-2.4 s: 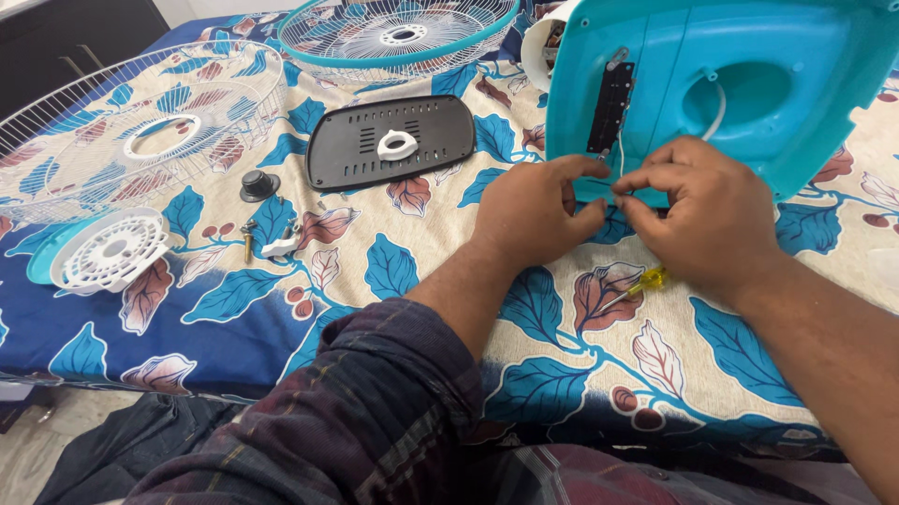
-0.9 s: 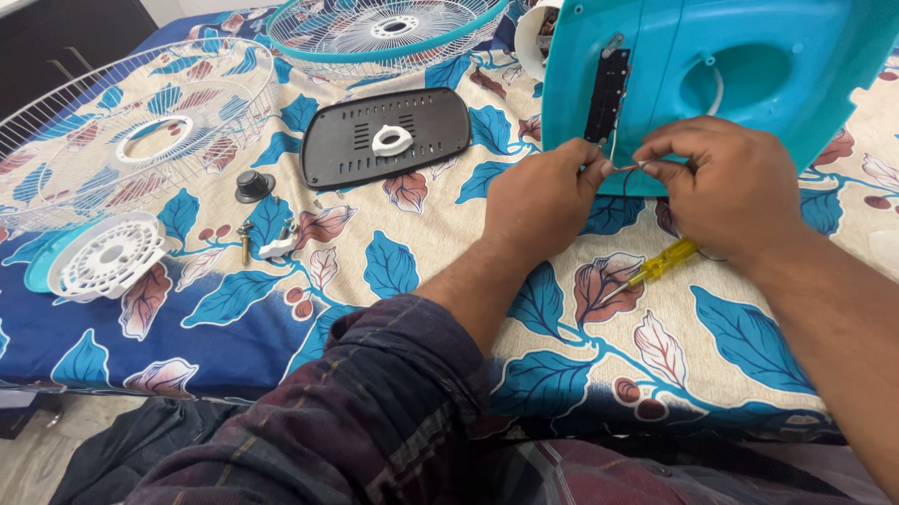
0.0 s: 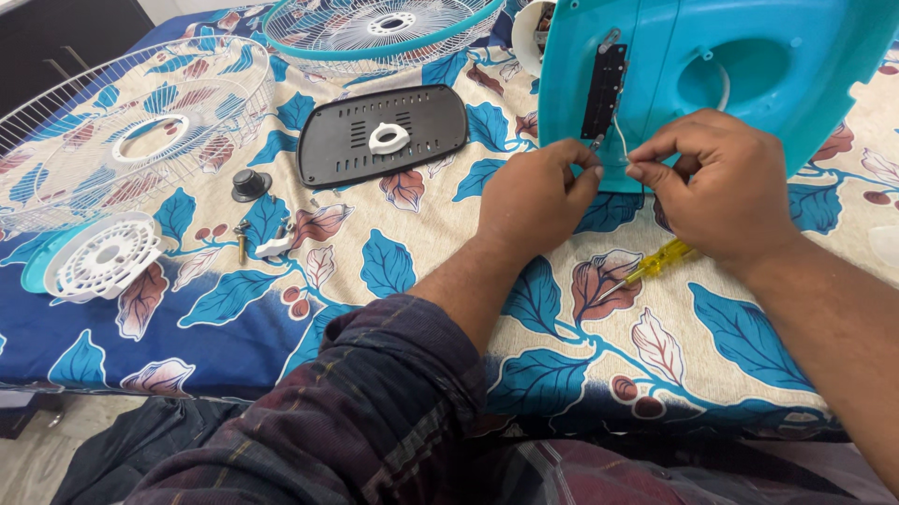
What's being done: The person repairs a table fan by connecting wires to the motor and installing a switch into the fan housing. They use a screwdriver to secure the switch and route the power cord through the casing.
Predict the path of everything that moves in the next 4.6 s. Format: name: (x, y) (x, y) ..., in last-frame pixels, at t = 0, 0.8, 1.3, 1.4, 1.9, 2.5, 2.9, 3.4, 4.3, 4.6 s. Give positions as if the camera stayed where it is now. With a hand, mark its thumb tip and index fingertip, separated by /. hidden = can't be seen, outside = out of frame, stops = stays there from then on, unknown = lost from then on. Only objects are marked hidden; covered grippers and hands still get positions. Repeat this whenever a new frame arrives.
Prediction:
left hand: (599, 174)/(595, 171) (611, 174)/(591, 168) (600, 161)/(588, 162) (598, 161)/(586, 165) (645, 202)/(629, 171) (608, 167)/(593, 168) (606, 154)/(577, 188) (612, 162)/(602, 162) (624, 161)/(608, 156) (613, 145)/(593, 165)
right hand: (631, 171)/(639, 158) (627, 178)/(636, 165) (641, 198)/(620, 192) (632, 204)/(618, 193) (629, 181)/(633, 159) (614, 189)/(614, 172) (615, 186)/(620, 180) (621, 174)/(632, 165) (618, 169)/(634, 163) (616, 177)/(630, 169)

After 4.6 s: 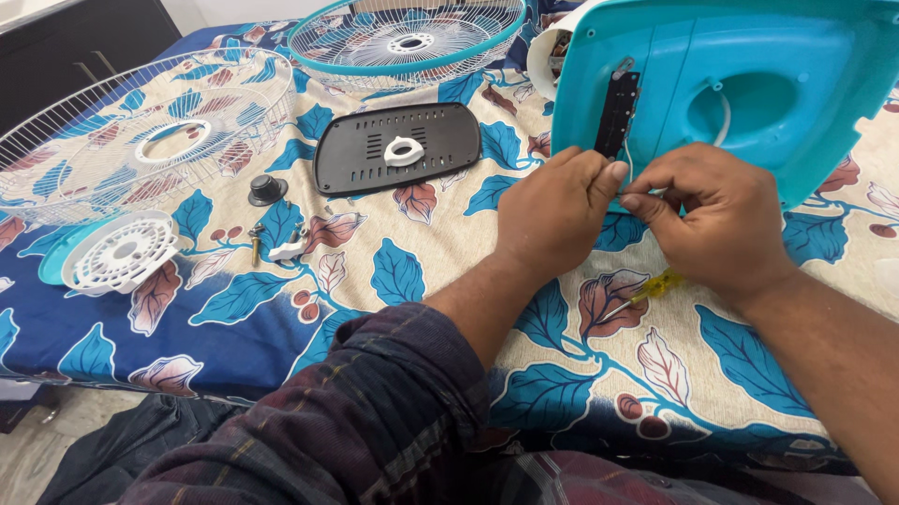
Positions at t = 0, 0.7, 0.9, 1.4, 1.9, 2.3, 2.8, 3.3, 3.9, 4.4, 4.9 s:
left hand: (621, 168)/(601, 186) (620, 185)/(612, 166) (622, 178)/(615, 175) (612, 173)/(600, 189) (621, 185)/(611, 170) (614, 173)/(607, 178) (587, 147)/(565, 210) (616, 172)/(614, 161) (609, 172)/(603, 173) (615, 166)/(596, 189) (552, 137)/(527, 143)
right hand: (623, 198)/(637, 192) (636, 184)/(650, 181) (633, 187)/(647, 186) (625, 206)/(627, 192) (627, 195)/(639, 188) (628, 204)/(635, 194) (621, 206)/(629, 197) (629, 195)/(639, 189) (627, 195)/(641, 190) (622, 203)/(630, 188) (641, 150)/(652, 148)

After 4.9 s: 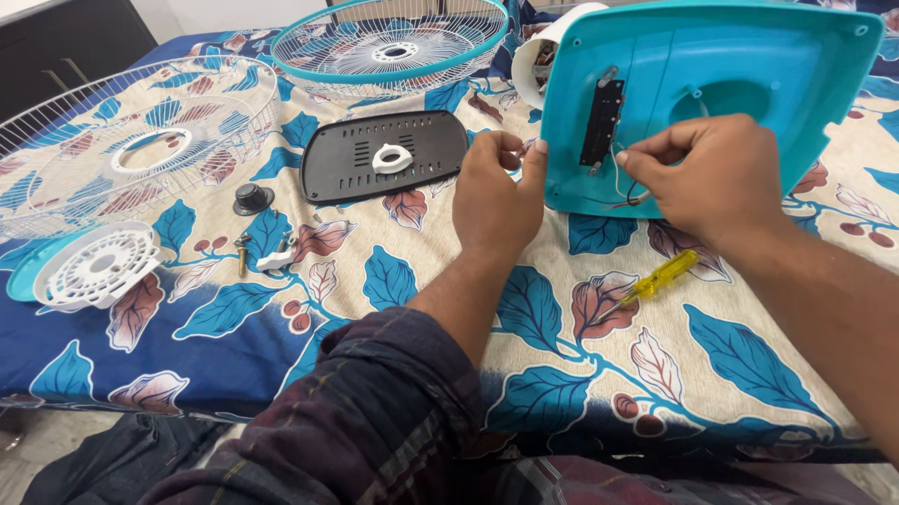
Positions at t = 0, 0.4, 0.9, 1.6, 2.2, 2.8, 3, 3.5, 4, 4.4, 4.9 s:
left hand: (541, 143)/(516, 150) (543, 150)/(521, 157) (544, 152)/(524, 160) (544, 151)/(524, 159) (545, 153)/(523, 161) (545, 155)/(523, 162) (544, 155)/(524, 162) (545, 157)/(523, 163) (594, 203)/(580, 183) (606, 217)/(606, 201) (611, 197)/(602, 194)
right hand: (627, 156)/(638, 154) (616, 149)/(630, 150) (616, 148)/(630, 149) (604, 154)/(627, 134) (600, 159)/(618, 139) (607, 150)/(614, 143) (612, 158)/(622, 137) (615, 145)/(620, 137) (637, 209)/(627, 177) (630, 210)/(633, 176) (629, 209)/(630, 183)

